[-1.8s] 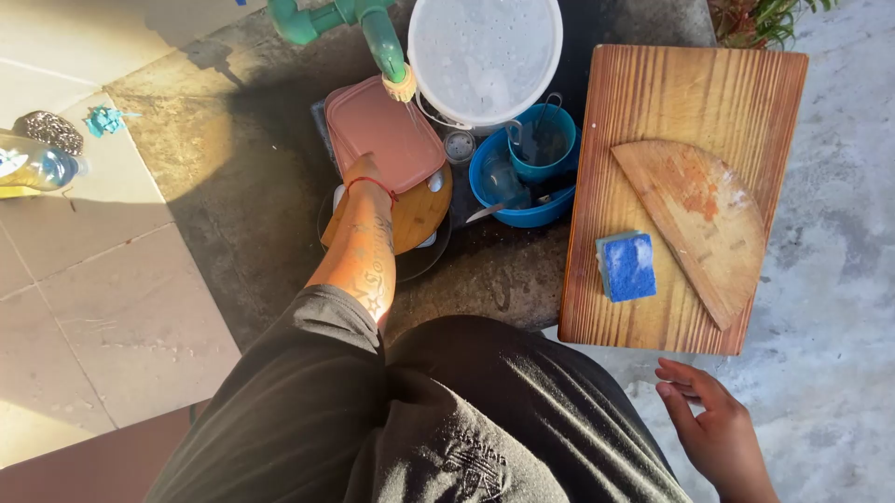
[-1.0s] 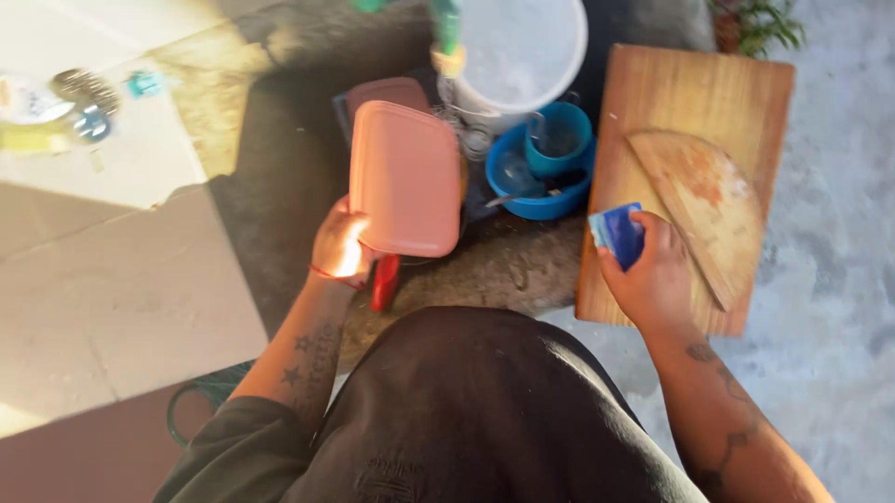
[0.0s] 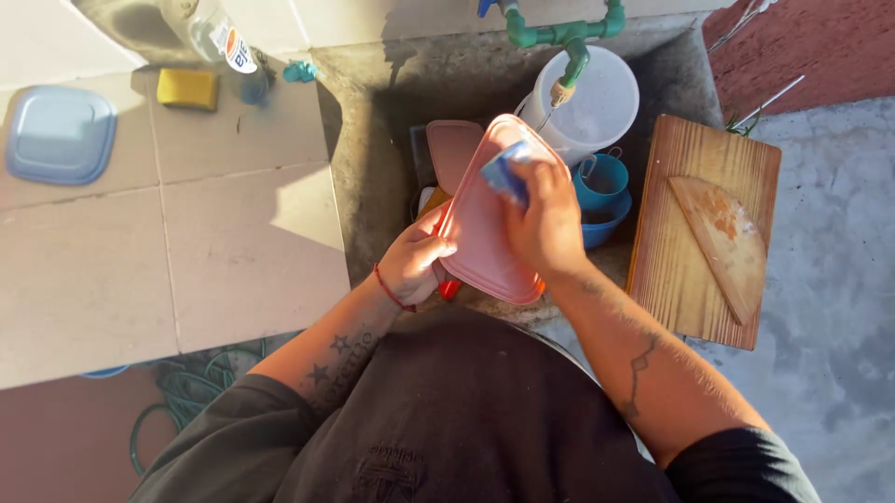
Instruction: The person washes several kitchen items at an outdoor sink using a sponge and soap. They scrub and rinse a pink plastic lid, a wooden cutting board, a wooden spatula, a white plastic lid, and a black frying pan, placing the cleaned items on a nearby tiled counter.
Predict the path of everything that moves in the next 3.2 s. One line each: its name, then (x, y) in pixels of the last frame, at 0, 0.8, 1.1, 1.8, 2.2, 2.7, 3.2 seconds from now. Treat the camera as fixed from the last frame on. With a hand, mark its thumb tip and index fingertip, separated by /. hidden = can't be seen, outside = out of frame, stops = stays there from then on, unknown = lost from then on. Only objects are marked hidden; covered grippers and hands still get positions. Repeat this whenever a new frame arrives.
pink plastic lid: (496, 212) (524, 131) (525, 126) (538, 161) (514, 178) (536, 182) (502, 159)
blue sponge: (508, 172) (717, 375) (746, 398) (743, 362) (731, 360) (728, 368) (731, 380)
left hand: (456, 244)/(464, 198) (482, 160)/(483, 158) (486, 156)/(485, 152) (499, 163)/(485, 174) (464, 175)/(466, 180) (488, 173)/(476, 185) (455, 170)/(455, 172)
right hand: (506, 196)/(515, 171) (716, 377)/(738, 360) (749, 396)/(771, 381) (750, 365)/(769, 345) (736, 365)/(756, 343) (730, 373)/(752, 351) (733, 382)/(755, 362)

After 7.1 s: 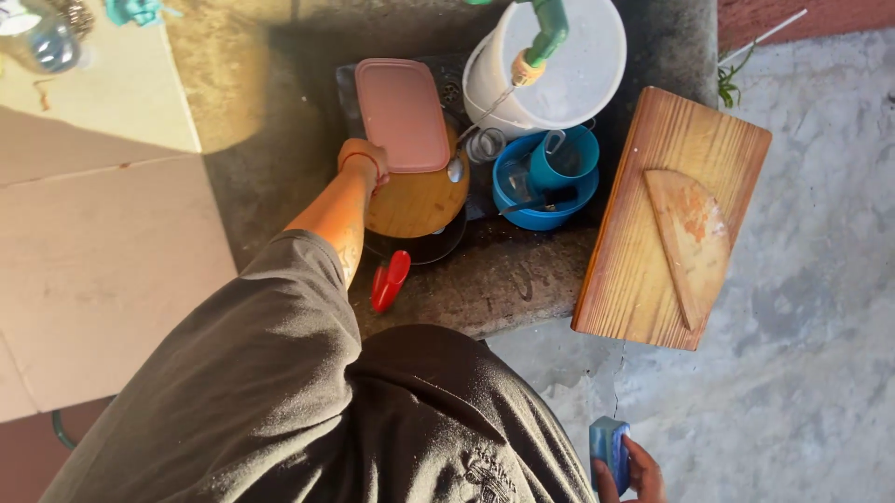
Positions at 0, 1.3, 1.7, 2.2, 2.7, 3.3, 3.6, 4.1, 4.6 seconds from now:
pink plastic lid: (401, 115) (427, 191) (462, 214) (433, 165) (476, 113) (546, 125) (509, 164) (440, 170) (448, 203)
blue sponge: (610, 453) (386, 282) (466, 238) (546, 324) (621, 421) (647, 436) (648, 415) (642, 411) (637, 428)
left hand: (380, 149)/(381, 162) (356, 280)/(363, 216) (374, 268)/(384, 212) (361, 202)/(360, 171) (407, 137)/(407, 125) (479, 141)/(485, 133) (444, 166)/(447, 161) (361, 166)/(365, 166) (373, 191)/(395, 194)
right hand: (594, 463)/(625, 440) (399, 292)/(397, 266) (462, 267)/(475, 235) (532, 341)/(559, 307) (612, 426)/(640, 409) (640, 445)/(664, 427) (641, 425)/(664, 407) (635, 420)/(658, 397) (630, 437)/(652, 415)

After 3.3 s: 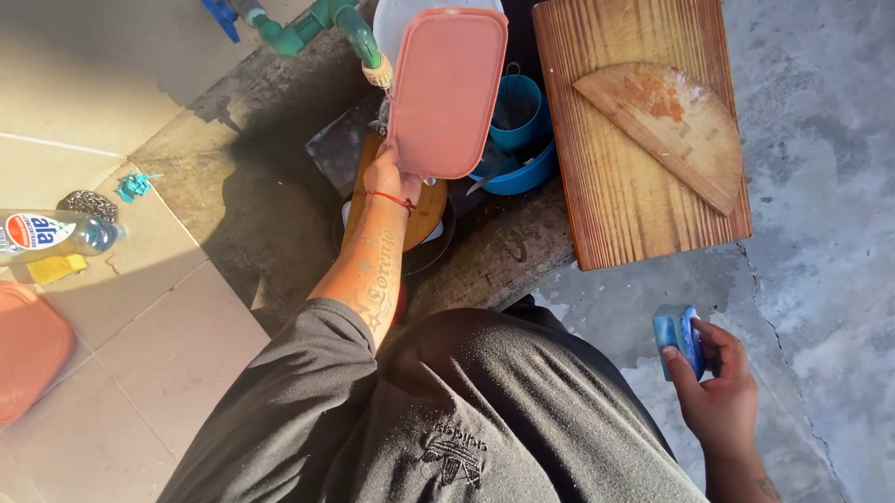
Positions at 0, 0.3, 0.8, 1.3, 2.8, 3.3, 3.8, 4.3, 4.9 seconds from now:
pink plastic lid: (446, 94) (436, 144) (372, 183) (351, 213) (430, 71) (374, 78) (288, 214) (162, 320) outside
blue sponge: (678, 341) (674, 319) (655, 316) (657, 336) (671, 320) (666, 315) (622, 300) (547, 290) (536, 307)
left hand: (393, 141)/(399, 131) (372, 176)/(378, 171) (302, 211)/(309, 209) (281, 226)/(300, 220) (377, 131)/(369, 117) (345, 136)/(341, 138) (268, 249)/(271, 250) (178, 349)/(188, 364) (34, 421)/(33, 418)
right hand: (670, 354)/(697, 324) (666, 332)/(691, 304) (648, 328)/(670, 296) (649, 349)/(672, 316) (663, 336)/(685, 303) (656, 328)/(680, 297) (617, 317)/(635, 278) (546, 311)/(556, 267) (531, 327)/(544, 284)

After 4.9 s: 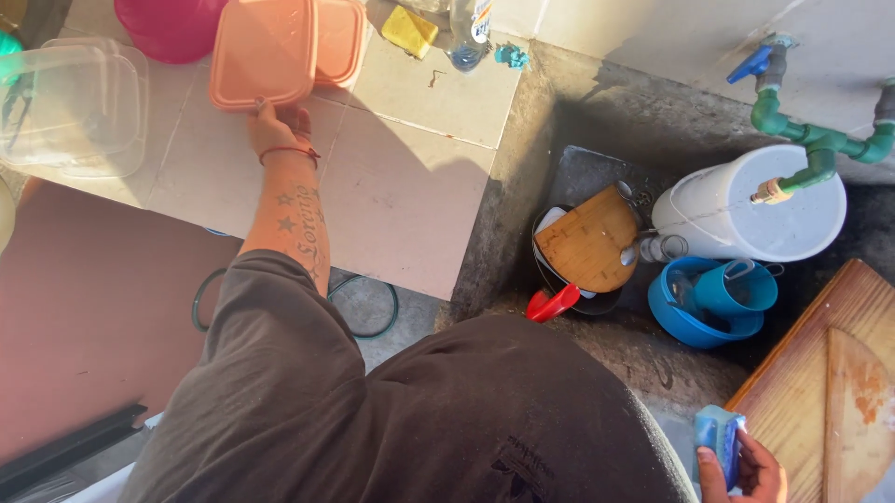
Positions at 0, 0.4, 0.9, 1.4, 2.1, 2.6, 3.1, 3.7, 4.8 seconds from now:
pink plastic lid: (264, 45) (304, 33) (335, 63) stops
blue sponge: (717, 443) (717, 451) (722, 458) outside (657, 295) (612, 256) (649, 259) (787, 293) outside
semicircular bamboo cutting board: (589, 242) (589, 242) (588, 240) (591, 224) (623, 215) (619, 238) (637, 238) (625, 240) (654, 208)
left hand: (266, 101)/(266, 98) (289, 88)/(282, 82) (563, 237)/(551, 247) (598, 236)/(582, 240) (595, 251)/(589, 235) (576, 279)/(574, 261) (588, 280)/(585, 263) (598, 280)/(599, 254) (617, 199)/(621, 199)
right hand: (700, 451)/(741, 435) (706, 461)/(738, 445) (711, 468)/(741, 452) outside (645, 315)/(669, 267) (602, 272)/(621, 228) (647, 266)/(669, 221) (759, 307)/(787, 268) outside

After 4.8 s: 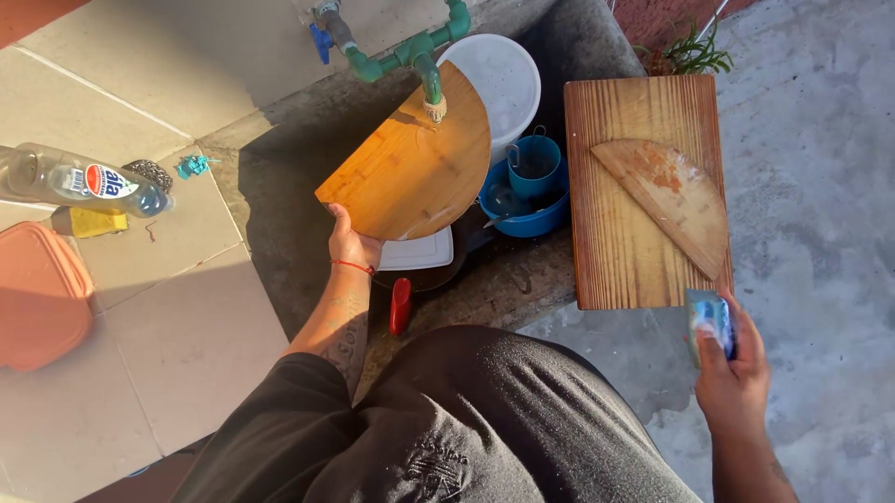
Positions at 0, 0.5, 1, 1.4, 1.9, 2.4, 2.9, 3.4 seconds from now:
blue sponge: (709, 324) (730, 346) (728, 325) (715, 311) (682, 303) (662, 314) (640, 319) (605, 317)
semicircular bamboo cutting board: (415, 161) (445, 129) (495, 132) (459, 157) (364, 193) (331, 211) (325, 228) (289, 229)
left hand: (328, 204)/(354, 191) (344, 166)/(376, 163) (404, 148)/(424, 168) (383, 151)/(388, 178) (309, 203)/(307, 195) (261, 239)/(283, 227) (264, 267)/(258, 244) (208, 315)/(206, 285)
right hand: (702, 330)/(721, 295) (724, 345)/(743, 314) (722, 328)/(742, 298) (710, 320)/(728, 286) (676, 313)/(689, 278) (655, 323)/(667, 287) (634, 329)/(644, 293) (601, 325)/(608, 287)

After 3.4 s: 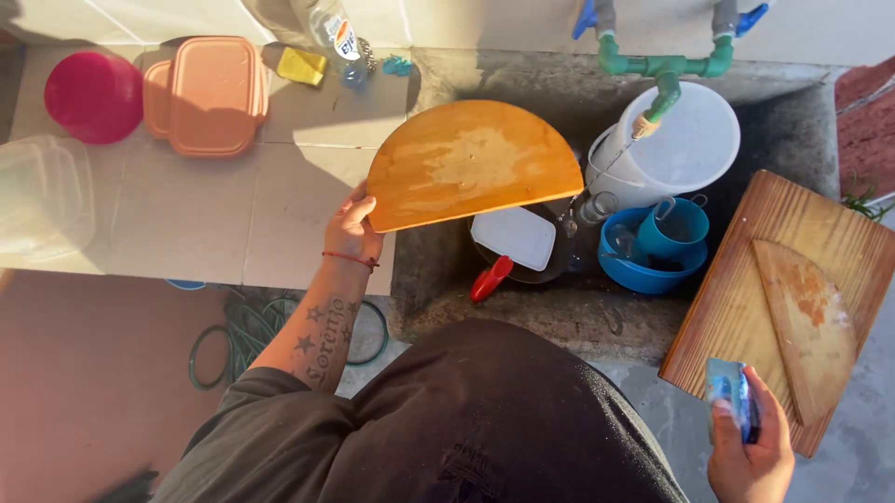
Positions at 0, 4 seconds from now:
blue sponge: (731, 397) (614, 270)
semicircular bamboo cutting board: (471, 163) (252, 1)
left hand: (371, 195)/(379, 170) (206, 16)/(204, 20)
right hand: (724, 401)/(748, 373) (607, 275)/(629, 252)

